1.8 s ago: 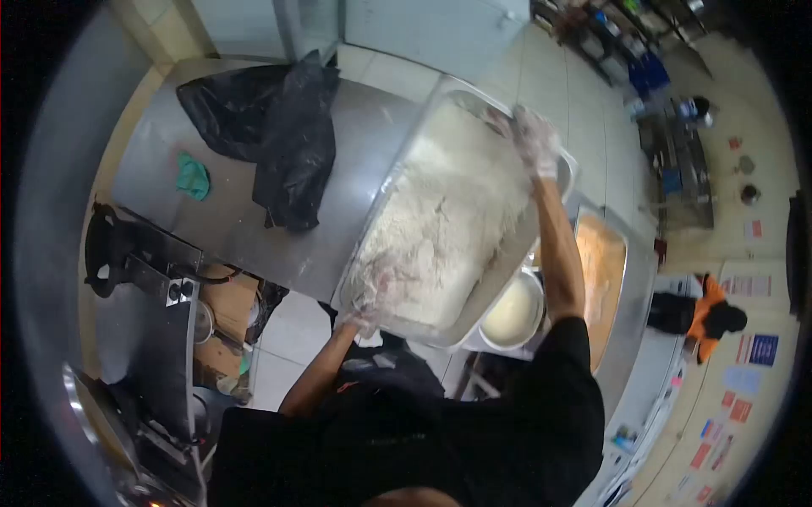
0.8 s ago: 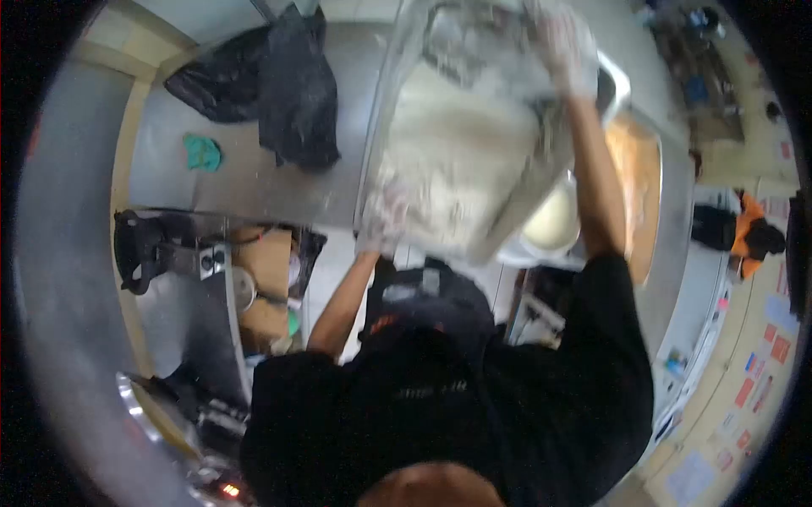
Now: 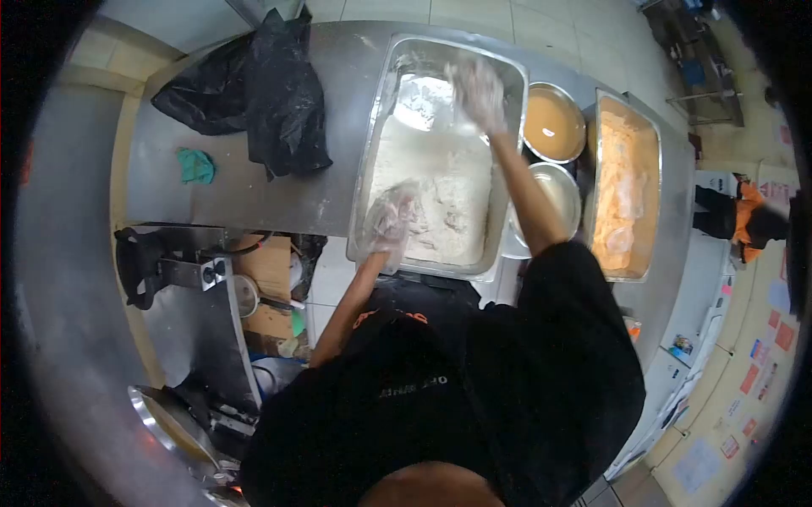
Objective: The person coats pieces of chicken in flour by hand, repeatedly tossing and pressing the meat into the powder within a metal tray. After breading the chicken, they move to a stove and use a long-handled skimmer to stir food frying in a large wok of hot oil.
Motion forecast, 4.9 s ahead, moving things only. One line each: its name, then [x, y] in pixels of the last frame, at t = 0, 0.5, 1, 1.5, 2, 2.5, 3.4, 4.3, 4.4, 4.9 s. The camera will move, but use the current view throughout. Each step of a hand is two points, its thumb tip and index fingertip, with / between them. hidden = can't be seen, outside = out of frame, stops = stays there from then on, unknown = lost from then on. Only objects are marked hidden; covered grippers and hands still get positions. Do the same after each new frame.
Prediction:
floured chicken piece: hidden [416, 201] [428, 200] [434, 195] [413, 197] [424, 199] [413, 189] [410, 154] [412, 121] [415, 92]
floured chicken piece: hidden [459, 222] [469, 205] [457, 203] [466, 208] [447, 205] [447, 200] [448, 158] [449, 125] [444, 90]
left hand: [408, 207]/[407, 197] [426, 210]/[424, 194] [435, 202]/[435, 184] [445, 201]/[445, 186] [420, 198]/[423, 185] [431, 203]/[434, 190] [423, 193]/[421, 178] [415, 157]/[409, 137] [423, 137]/[418, 117] [409, 251]/[411, 233]
right hand: [454, 85]/[460, 67] [455, 229]/[459, 212] [465, 206]/[470, 197] [458, 205]/[458, 198] [473, 214]/[472, 205] [451, 214]/[456, 207] [443, 197]/[446, 192] [450, 167]/[450, 145] [447, 140]/[446, 123] [464, 225]/[467, 218]

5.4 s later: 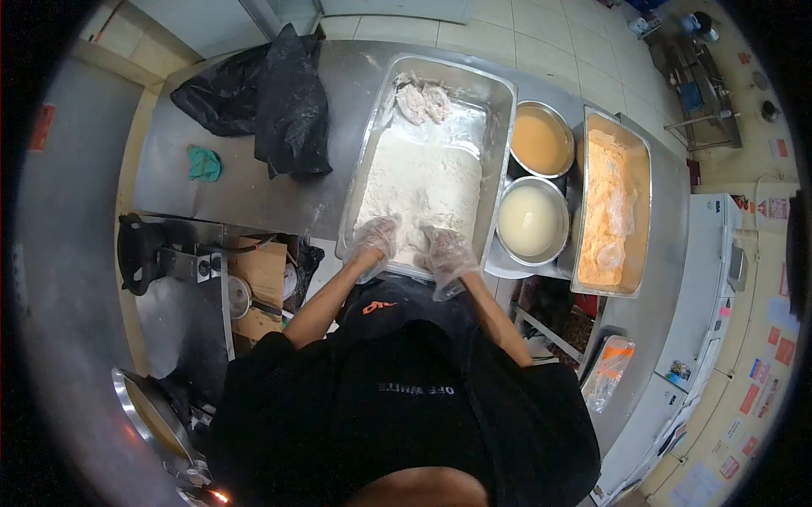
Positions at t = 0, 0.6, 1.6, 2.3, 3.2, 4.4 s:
floured chicken piece: hidden [384, 227] [399, 211] [406, 211] [412, 203] [461, 109]
floured chicken piece: hidden [435, 240] [443, 213] [434, 214] [439, 209] [482, 112]
left hand: [393, 242]/[393, 224] [390, 231]/[391, 211] [397, 219]/[398, 201] [400, 221]/[398, 204] [417, 208]/[413, 191] [383, 228]/[382, 219]
right hand: [427, 256]/[432, 236] [430, 244]/[436, 225] [438, 221]/[438, 214] [438, 222]/[433, 208] [437, 209]/[439, 198] [449, 215]/[460, 210]

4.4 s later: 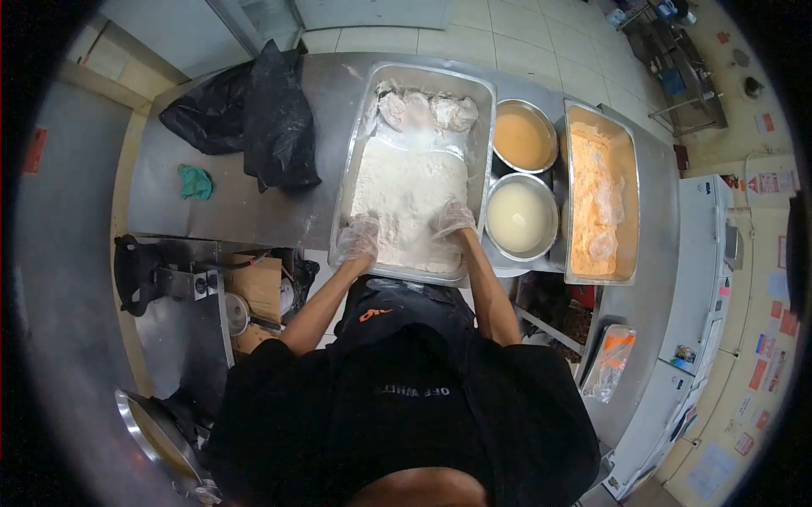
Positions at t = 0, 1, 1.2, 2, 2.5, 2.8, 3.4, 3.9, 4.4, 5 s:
floured chicken piece: hidden [374, 229] [378, 229] [391, 230] [386, 223] [387, 217] [397, 94] stops
floured chicken piece: hidden [440, 211] [434, 224] [419, 226] [426, 216] [416, 216] [417, 106] stops
left hand: [373, 234]/[372, 225] [371, 235]/[357, 219] [391, 237]/[383, 218] [388, 231]/[390, 217] [379, 222]/[379, 202] [387, 220]/[385, 205] [394, 218]/[377, 182] [385, 223]/[376, 196] [385, 221]/[377, 202] [387, 210]/[380, 191]
right hand: [438, 216]/[448, 211] [452, 219]/[453, 209] [430, 230]/[429, 225] [419, 225]/[414, 221] [424, 219]/[422, 205] [407, 217]/[405, 203] [438, 203]/[450, 182] [405, 207]/[413, 197] [430, 215]/[436, 207] [425, 209]/[430, 195]

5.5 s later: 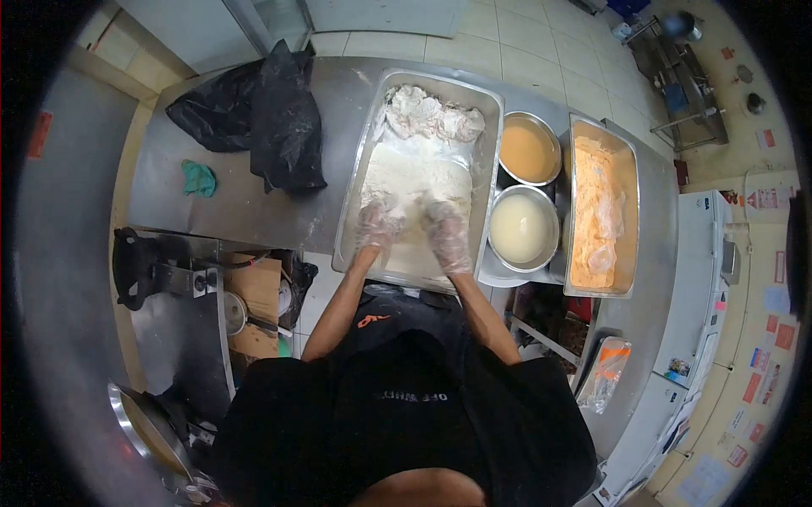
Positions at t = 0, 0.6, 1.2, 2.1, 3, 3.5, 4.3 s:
floured chicken piece: [387, 218] [392, 220] [398, 211] [422, 114] stops
floured chicken piece: [436, 215] [427, 220] [423, 217] [452, 113] stops
floured chicken piece: hidden hidden hidden hidden hidden [420, 236] [435, 229]
left hand: [397, 221]/[391, 205] [390, 223]/[389, 210] [394, 218]/[391, 200] [409, 248]/[401, 212] [399, 219]/[393, 202] [389, 231]/[386, 212] [370, 231]/[363, 217]
right hand: [427, 222]/[422, 211] [425, 222]/[421, 216] [412, 220]/[416, 213] [418, 248]/[426, 227] [421, 242]/[424, 231] [410, 240]/[415, 231] [430, 240]/[433, 226]

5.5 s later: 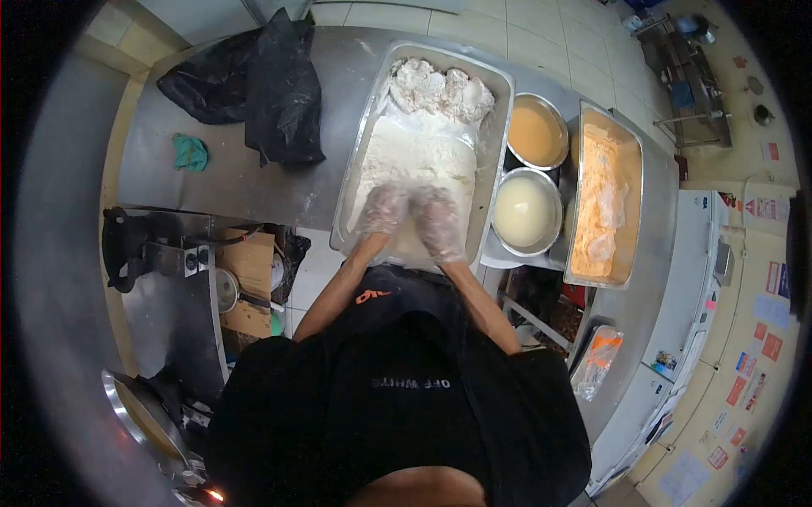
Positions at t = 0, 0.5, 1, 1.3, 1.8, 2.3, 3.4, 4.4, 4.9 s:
floured chicken piece: [393, 200] [390, 194] [392, 193] [398, 188] [413, 148] [413, 117] [413, 117] [413, 117] hidden
floured chicken piece: [426, 203] [419, 198] [424, 194] [438, 189] [454, 155] hidden [457, 158] [434, 132] [422, 122]
left hand: [403, 200]/[400, 190] [392, 202]/[391, 191] [402, 194]/[399, 186] [402, 183]/[400, 177] [424, 153]/[421, 139] [414, 153]/[408, 133] [403, 235]/[398, 218] [376, 234]/[379, 216] [359, 240]/[367, 221]
right hand: [425, 207]/[424, 199] [416, 204]/[417, 193] [420, 199]/[415, 180] [433, 190]/[433, 174] [459, 150]/[460, 145] [458, 165]/[465, 146] [427, 231]/[443, 205] [413, 131]/[418, 128] [425, 117]/[426, 116]

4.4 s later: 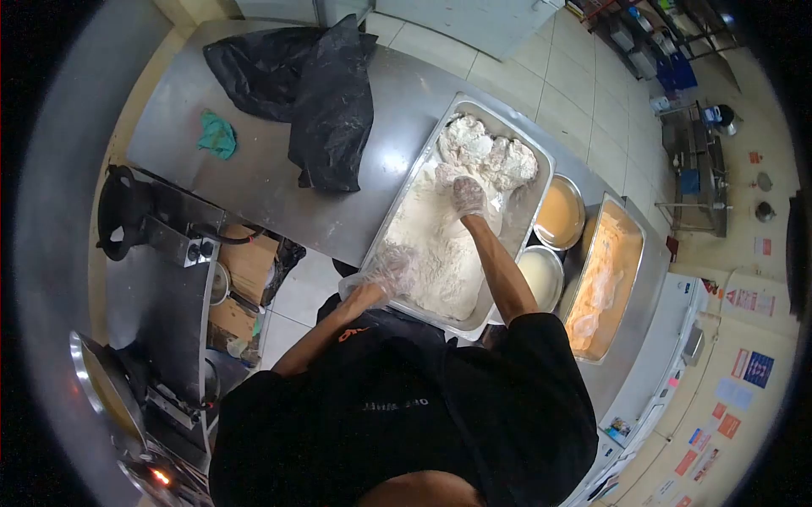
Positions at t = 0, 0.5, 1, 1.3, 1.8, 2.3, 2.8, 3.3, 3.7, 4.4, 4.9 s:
floured chicken piece: [469, 193] [462, 182] [492, 180] [486, 193] [487, 175] [487, 175] [487, 175] [487, 175] hidden hidden hidden
left hand: [403, 287]/[407, 268] [387, 289]/[395, 270] [391, 279]/[402, 259] [434, 201]/[440, 181] [443, 212]/[443, 195] [408, 270]/[415, 256] [435, 253]/[436, 239] [432, 231]/[425, 221] [442, 260]/[434, 251] [411, 389]/[404, 382] outside
right hand: [453, 188]/[457, 186] [469, 181]/[469, 179] [489, 180]/[496, 181] [470, 216]/[474, 202] [485, 209]/[492, 202] [456, 288]/[455, 270] [447, 287]/[453, 266] [463, 329]/[469, 307] [432, 316]/[442, 286] [426, 272]/[452, 240] [292, 498]/[273, 487]

